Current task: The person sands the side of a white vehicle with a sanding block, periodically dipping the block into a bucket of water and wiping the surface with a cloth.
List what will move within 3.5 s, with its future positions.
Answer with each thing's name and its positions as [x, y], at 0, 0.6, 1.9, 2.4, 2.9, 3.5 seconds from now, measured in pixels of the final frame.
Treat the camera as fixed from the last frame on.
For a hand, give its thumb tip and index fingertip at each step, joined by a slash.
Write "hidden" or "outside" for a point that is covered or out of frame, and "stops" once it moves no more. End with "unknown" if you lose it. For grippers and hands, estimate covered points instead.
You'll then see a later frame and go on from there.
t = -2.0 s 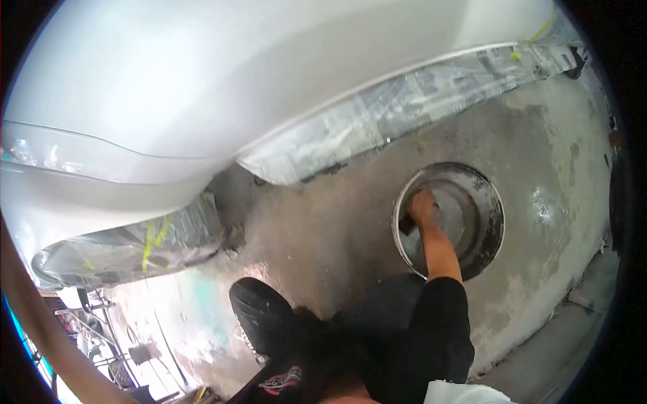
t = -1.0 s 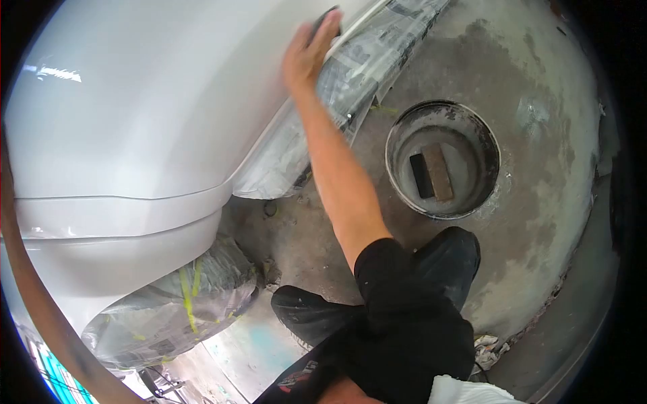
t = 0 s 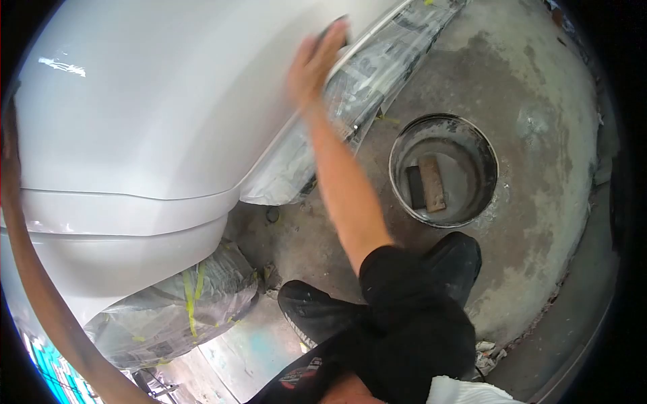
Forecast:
black and yellow sanding block: hidden [218, 156] [212, 153] [243, 89] [331, 19] [225, 115]

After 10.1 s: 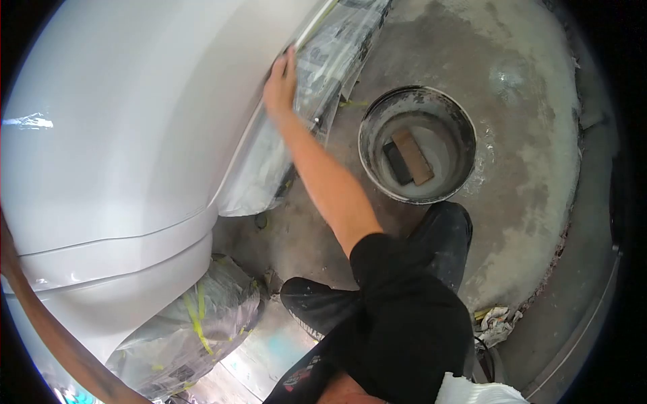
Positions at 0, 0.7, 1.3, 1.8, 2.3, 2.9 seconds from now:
black and yellow sanding block: [284, 59] [280, 61] [282, 52] [293, 31] [263, 77] [246, 117]
right hand: [283, 52]/[291, 43] [268, 67]/[284, 52] [269, 55]/[285, 45] [279, 32]/[295, 26] [247, 84]/[271, 66] [234, 117]/[257, 96]

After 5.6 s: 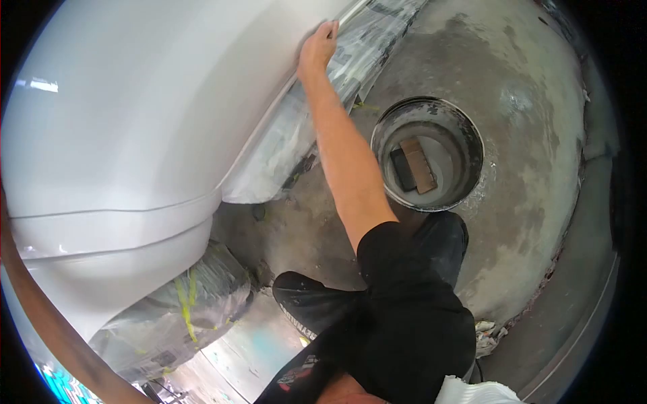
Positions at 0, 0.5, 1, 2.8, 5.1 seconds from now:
black and yellow sanding block: hidden [250, 131] [288, 54] [133, 157] hidden

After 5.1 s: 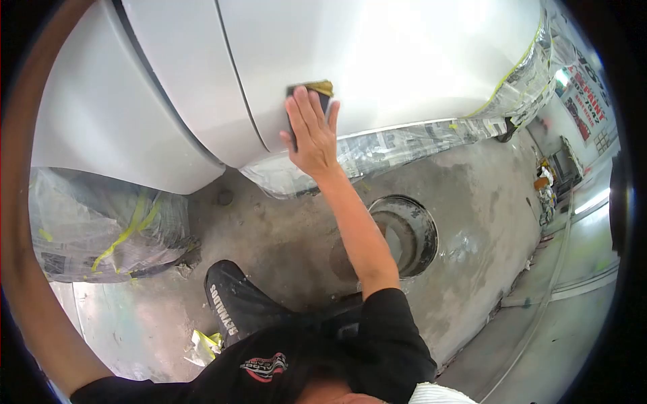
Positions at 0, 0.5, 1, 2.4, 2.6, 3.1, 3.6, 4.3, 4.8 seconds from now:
black and yellow sanding block: hidden hidden [292, 78] [432, 103] [381, 99] [290, 106] [316, 80] [432, 88] [403, 99]

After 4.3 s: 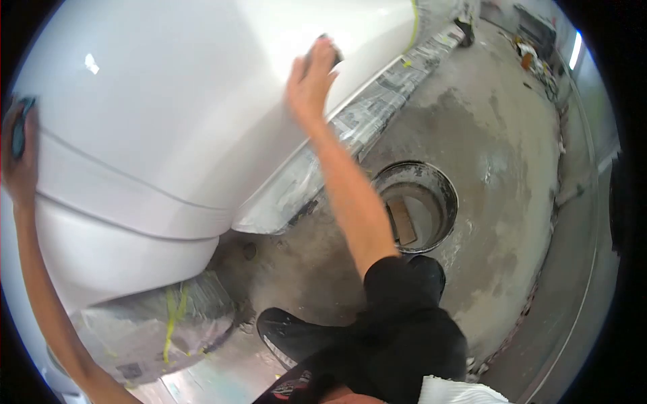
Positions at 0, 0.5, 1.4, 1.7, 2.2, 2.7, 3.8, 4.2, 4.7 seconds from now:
black and yellow sanding block: [322, 56] [301, 89] [251, 163] [236, 188] hidden hidden hidden [446, 174] [314, 86]
blue cloth: [20, 126] [27, 121] hidden hidden [181, 127] [237, 97] [223, 100] [247, 92] [225, 15]
left hand: [24, 120]/[21, 105] [34, 102]/[23, 105] unknown
right hand: [289, 68]/[314, 48] [269, 105]/[301, 83] unknown

